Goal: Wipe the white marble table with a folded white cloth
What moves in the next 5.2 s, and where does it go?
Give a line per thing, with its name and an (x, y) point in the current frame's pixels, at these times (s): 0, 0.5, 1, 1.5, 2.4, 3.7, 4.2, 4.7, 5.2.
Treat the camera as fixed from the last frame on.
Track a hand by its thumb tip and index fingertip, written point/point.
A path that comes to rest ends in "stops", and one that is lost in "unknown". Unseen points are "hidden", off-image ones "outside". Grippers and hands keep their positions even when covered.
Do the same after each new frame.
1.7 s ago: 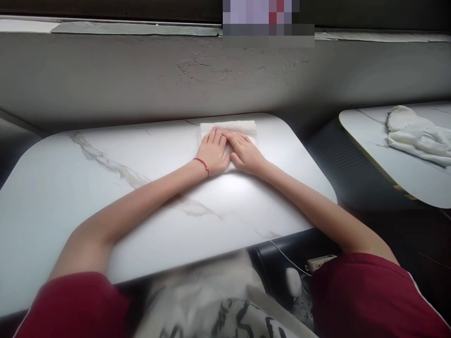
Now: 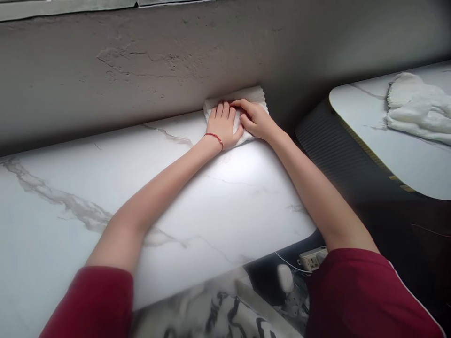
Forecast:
folded white cloth: (236, 115) (247, 134) (270, 207) (227, 161) (206, 136) (148, 154) (140, 146) (139, 165) (119, 262)
left hand: (240, 125)/(233, 109) (250, 147)/(243, 125) (276, 221)/(266, 189) (234, 171)/(226, 149) (206, 148)/(200, 128) (151, 170)/(143, 149) (141, 160)/(132, 141) (140, 184)/(130, 162) (115, 284)/(107, 250)
right hand: (237, 114)/(226, 107) (251, 137)/(236, 124) (278, 213)/(259, 195) (233, 162)/(215, 149) (210, 140)/(195, 127) (153, 161)/(139, 148) (141, 151)/(129, 141) (139, 176)/(126, 163) (112, 282)/(90, 259)

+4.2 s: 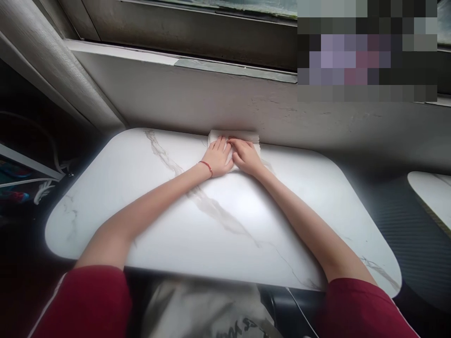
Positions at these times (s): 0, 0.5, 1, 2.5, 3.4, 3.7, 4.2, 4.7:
folded white cloth: (234, 149) (233, 162) (209, 225) (148, 144) (128, 229) (149, 210) (185, 152) (194, 142)
left hand: (231, 160)/(228, 143) (228, 176)/(225, 157) (200, 240)/(201, 212) (136, 144)/(142, 140) (124, 248)/(117, 222) (146, 217)/(139, 197) (183, 160)/(178, 148) (191, 149)/(188, 139)
right hand: (234, 153)/(226, 143) (230, 169)/(222, 157) (203, 237)/(193, 211) (137, 149)/(140, 140) (125, 252)/(118, 226) (151, 222)/(142, 201) (185, 162)/(179, 149) (194, 149)/(188, 138)

